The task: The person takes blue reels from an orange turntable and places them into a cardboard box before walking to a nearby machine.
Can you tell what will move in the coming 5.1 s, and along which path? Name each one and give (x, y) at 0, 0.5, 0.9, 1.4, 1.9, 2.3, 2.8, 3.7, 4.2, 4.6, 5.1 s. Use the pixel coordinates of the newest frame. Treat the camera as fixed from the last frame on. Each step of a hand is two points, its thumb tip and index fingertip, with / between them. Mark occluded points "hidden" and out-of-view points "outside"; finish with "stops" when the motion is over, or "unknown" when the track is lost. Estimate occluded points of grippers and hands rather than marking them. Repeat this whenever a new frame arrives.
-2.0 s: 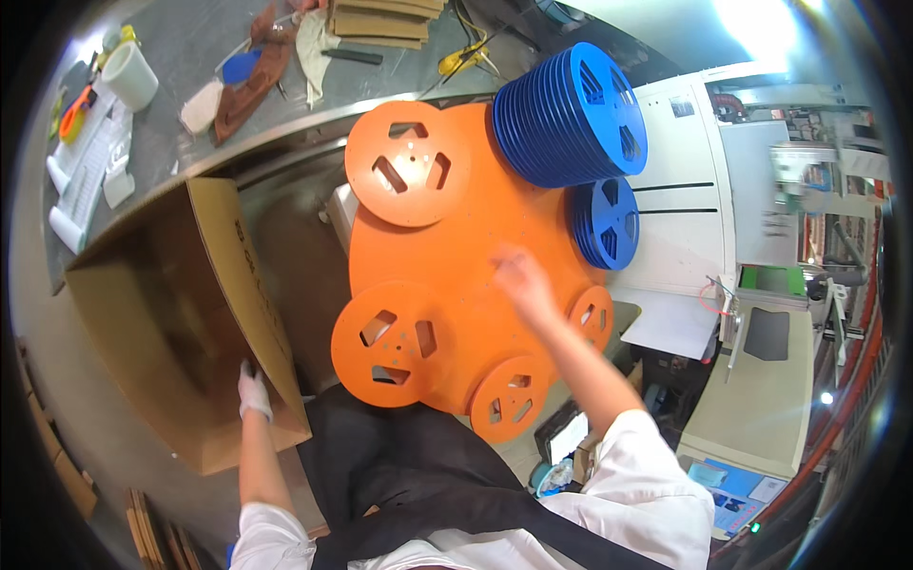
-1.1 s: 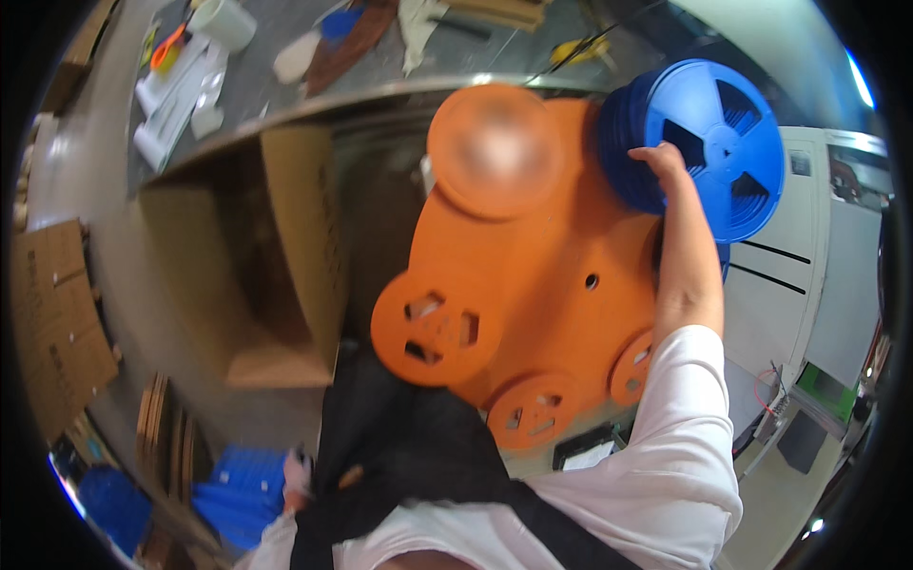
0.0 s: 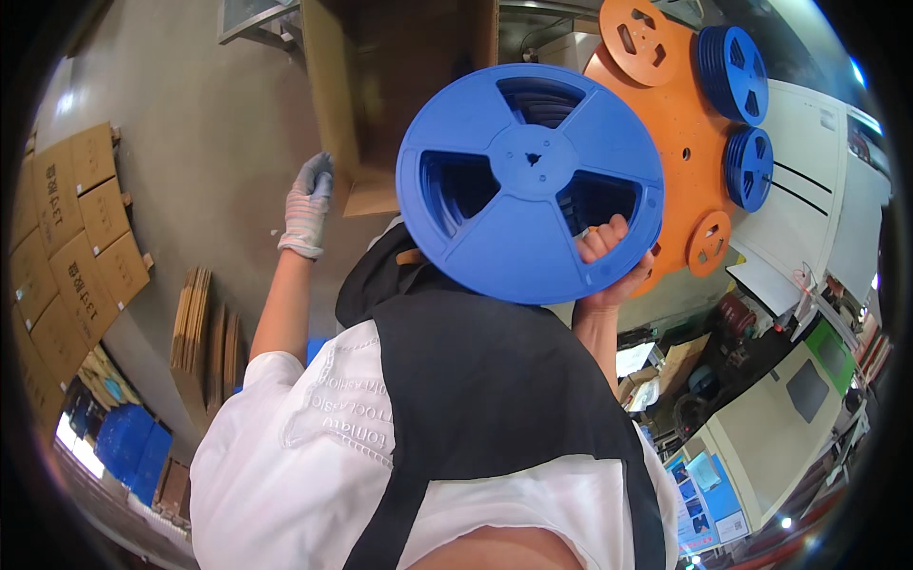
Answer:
stack of blue reels: (532, 182) (541, 194) (541, 185) (588, 209) (567, 222) (569, 234) (570, 235) (551, 207) (559, 226) (571, 243) (570, 239)
blue plastic reel: (532, 171) (540, 184) (538, 171) (413, 101) (407, 122) (391, 112) (414, 111) stops
blue plastic reel: hidden hidden hidden (580, 207) (558, 222) (562, 230) (562, 231) (555, 199) (558, 219) (566, 236) (572, 241)
left hand: (325, 175)/(327, 157) (372, 154)/(388, 125) (412, 210)/(444, 197) (358, 228)/(364, 198) (348, 224)/(355, 196) (339, 201)/(337, 172) (410, 141)/(402, 129) (415, 192)/(451, 184) (449, 171)/(475, 134) (524, 194)/(543, 151) (434, 260)/(474, 224)
right hand: (651, 250)/(625, 244) (660, 292)/(630, 277) (670, 242)/(640, 237) (675, 237)/(642, 219) (656, 261)/(630, 249) (644, 273)/(622, 260) (633, 284)/(610, 268) (662, 302)/(636, 294) (661, 322)/(631, 311) (664, 332)/(631, 321) (672, 319)/(642, 308)

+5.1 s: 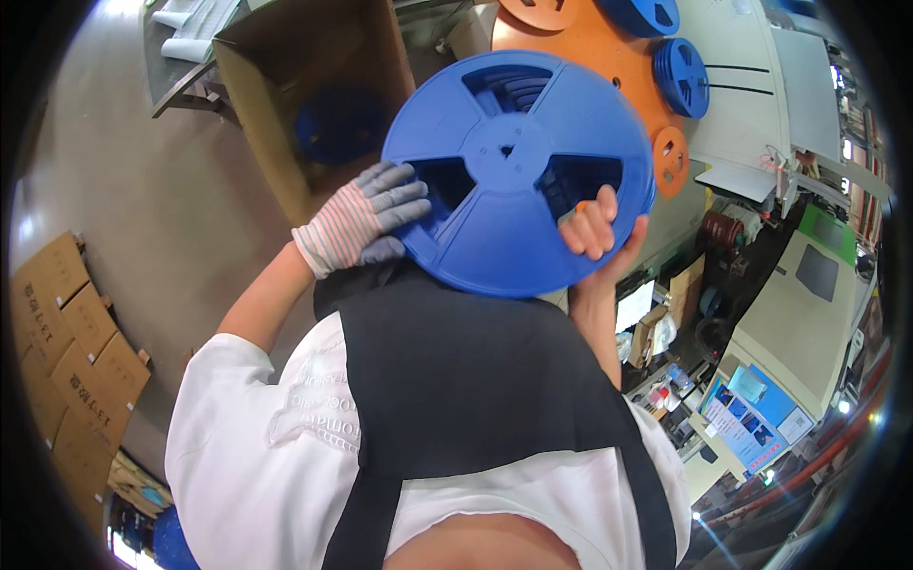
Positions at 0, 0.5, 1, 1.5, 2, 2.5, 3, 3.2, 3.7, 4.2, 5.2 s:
stack of blue reels: (516, 174) (526, 173) (508, 176) (504, 174) (509, 158) (504, 131) (500, 158) (508, 168) (509, 166) (495, 153) (518, 169)
blue plastic reel: (514, 165) (459, 148) (308, 124) (306, 129) (324, 122) (324, 122) (324, 122) (324, 122) (324, 122) (324, 122) hidden
blue plastic reel: hidden hidden (502, 172) (495, 172) (502, 156) (507, 124) (497, 156) (507, 164) (508, 160) (494, 141) (342, 110)
left hand: (397, 248)/(423, 200) (363, 230)/(378, 202) (276, 219)/(284, 198) (313, 179)/(312, 170) (316, 185)/(300, 167) (384, 190)/(412, 173) (433, 167)/(426, 107) (489, 213)/(497, 157) (484, 225)/(501, 170) (389, 224)/(412, 186) (302, 196)/(306, 180)
right hand: (651, 219)/(616, 219) (610, 137)/(566, 132) (593, 175)/(569, 174) (581, 178)/(557, 173) (609, 206)/(587, 203) (652, 202)/(629, 201) (647, 237)/(614, 236) (643, 246)/(610, 244) (637, 256)/(603, 250) (644, 186)/(615, 186) (590, 161)/(569, 152)

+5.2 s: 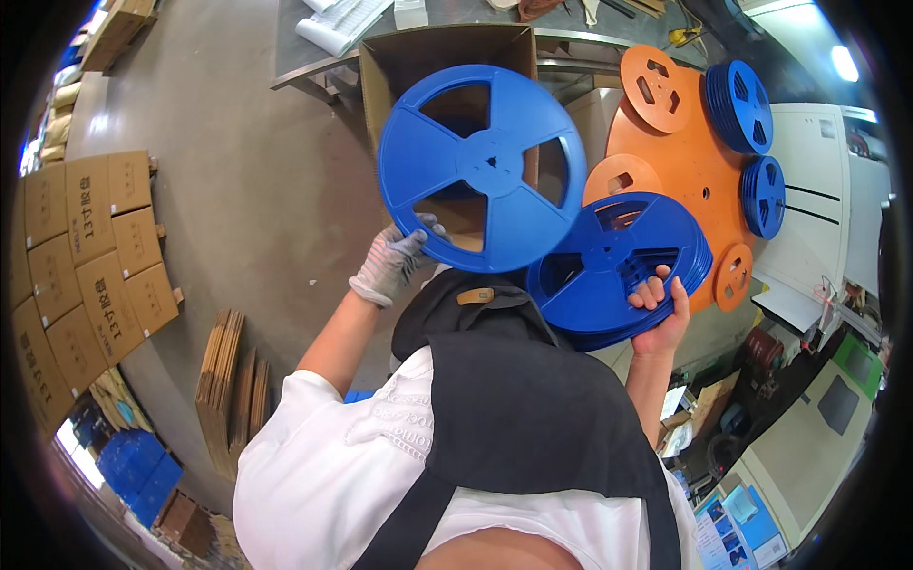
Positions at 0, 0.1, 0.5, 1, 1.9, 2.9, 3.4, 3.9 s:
stack of blue reels: (618, 269) (617, 269) (620, 265) (637, 230) (651, 281) (613, 265) (628, 207) (587, 234)
blue plastic reel: (482, 167) (462, 163) (472, 171) (468, 161) hidden hidden hidden hidden
blue plastic reel: (611, 264) (609, 263) (613, 261) (637, 226) (543, 180) (461, 162) stops
blue plastic reel: hidden hidden hidden hidden hidden (607, 260) (626, 208) (596, 237)
left hand: (424, 232)/(429, 217) (430, 218)/(431, 205) (446, 196)/(421, 188) (451, 190)/(446, 150) (468, 266)/(474, 240) (421, 222)/(402, 198) (455, 167)/(454, 131) (504, 277)/(525, 263)
right hand: (678, 278)/(663, 266) (669, 280)/(655, 269) (671, 294)/(657, 285) (730, 337)/(709, 329) (697, 274)/(680, 267) (684, 294)/(659, 287) (734, 290)/(708, 282) (699, 262)/(671, 261)

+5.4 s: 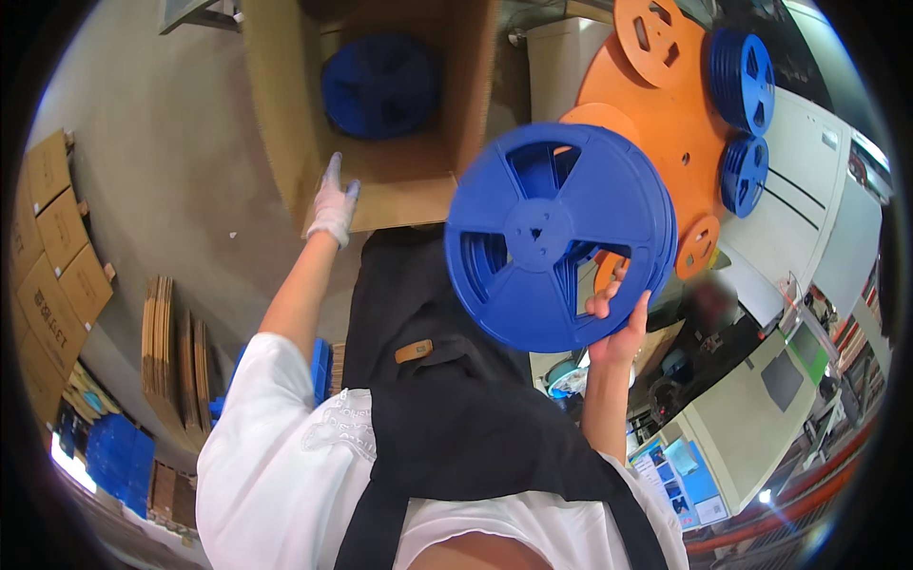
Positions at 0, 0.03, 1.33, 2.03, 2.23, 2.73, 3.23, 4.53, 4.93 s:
stack of blue reels: (559, 237) (558, 235) (536, 308) (559, 309) (565, 301) (603, 313) (552, 285) (522, 316) (545, 305)
blue plastic reel: (546, 235) (549, 234) (537, 329) (563, 347) (566, 344) (428, 331) (332, 193) (371, 253) (371, 253)
blue plastic reel: hidden hidden hidden hidden hidden (597, 308) (544, 282) (518, 318) (548, 318)
left hand: (359, 185)/(341, 155) (363, 192)/(347, 156) (583, 337)/(607, 283) (462, 333)/(476, 290) (460, 337)/(486, 315) (381, 332)/(384, 311) (349, 221)/(346, 205) (485, 294)/(484, 239) (436, 324)/(457, 282)
right hand: (649, 291)/(622, 270) (655, 293)/(631, 272) (657, 349)/(620, 357) (678, 345)/(649, 345) (694, 331)/(664, 326) (654, 327)/(629, 307) (609, 318)/(592, 298) (651, 363)/(615, 370) (672, 346)/(642, 345)

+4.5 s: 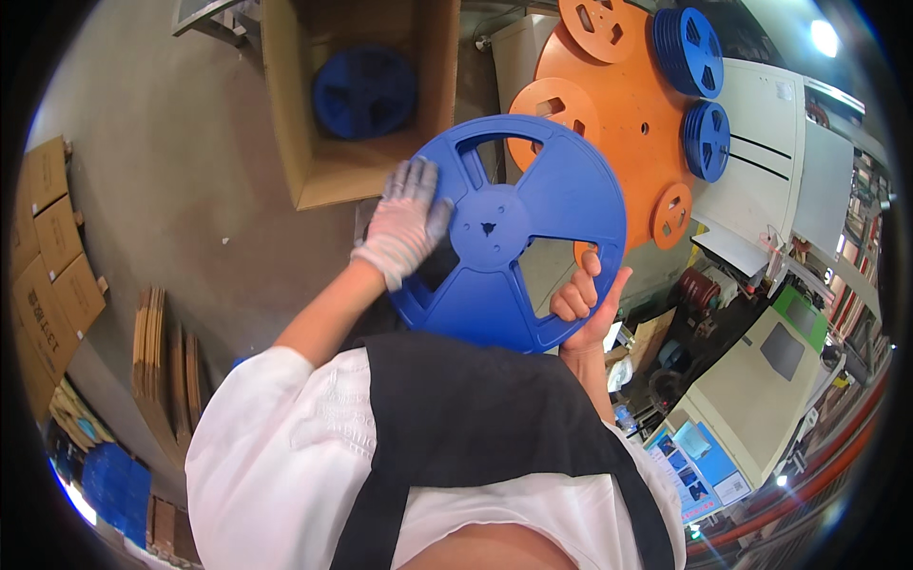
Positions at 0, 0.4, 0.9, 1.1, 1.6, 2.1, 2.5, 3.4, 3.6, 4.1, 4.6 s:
stack of blue reels: (501, 234) (520, 222) (580, 217) (614, 234) (553, 209) (547, 179) (507, 170) (535, 155) (494, 139) (420, 156) (356, 109)
blue plastic reel: (496, 231) (521, 218) (505, 165) (469, 170) (368, 126) (363, 87) (363, 87) (363, 87) (363, 87) hidden hidden
left hand: (464, 220)/(459, 172) (422, 253)/(439, 212) (415, 250)/(424, 230) (390, 257)/(394, 239) (337, 190)/(339, 177) (328, 150)/(310, 126) (382, 119)/(358, 78) (410, 209)/(430, 178) (414, 218)/(423, 200) (345, 243)/(352, 229) (295, 155)/(303, 146)
right hand: (632, 265)/(597, 270) (648, 250)/(617, 245) (681, 217)/(633, 189) (656, 224)/(622, 211) (615, 224)/(588, 220) (635, 237)/(608, 243) (625, 232)/(601, 249) (685, 204)/(637, 177) (691, 204)/(629, 163) (606, 174)/(572, 162) (427, 144)/(434, 137)

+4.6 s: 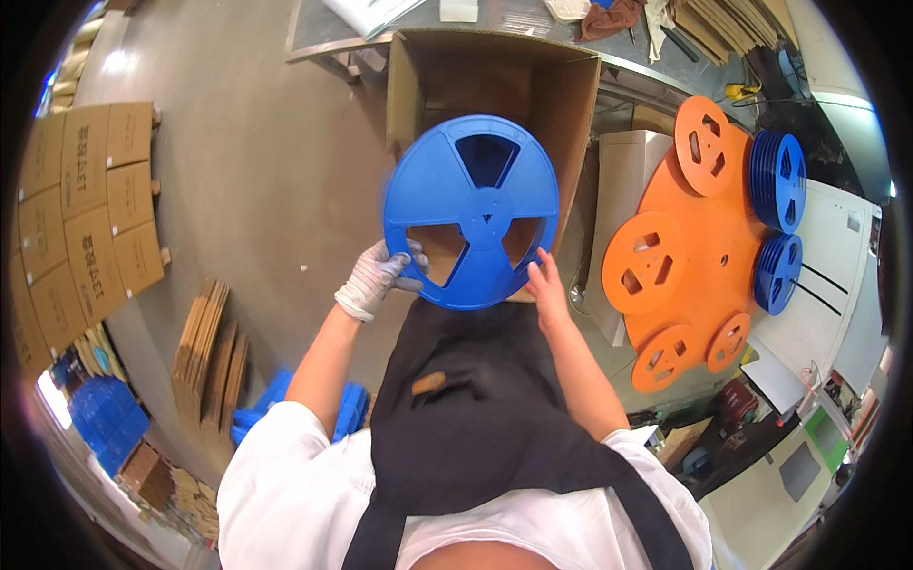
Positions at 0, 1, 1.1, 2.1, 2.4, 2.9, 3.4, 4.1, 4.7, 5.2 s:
stack of blue reels: (472, 212) (466, 167) (474, 167) (492, 181) (484, 185) (485, 170) (513, 183) stops
stack of blue reels: (778, 180) (778, 180) (778, 180) (778, 180) (778, 180) (778, 180) (778, 180) (778, 180) (777, 183) (789, 259)
left hand: (409, 256)/(418, 247) (429, 128)/(420, 132) (436, 128)/(428, 134) (492, 196)/(470, 181) (479, 199)/(464, 186) (488, 218)/(470, 194) (511, 227)/(496, 206) (402, 335)/(394, 325) (473, 373)/(455, 360) (456, 320)/(449, 305)
right hand: (531, 263)/(537, 251) (496, 203)/(512, 212) (499, 204)/(514, 213) (562, 185)/(537, 184) (526, 160)/(528, 170) (518, 196)/(524, 164) (529, 237)/(546, 206) (760, 180)/(774, 180) (743, 165)/(751, 164) (815, 299)/(808, 290)

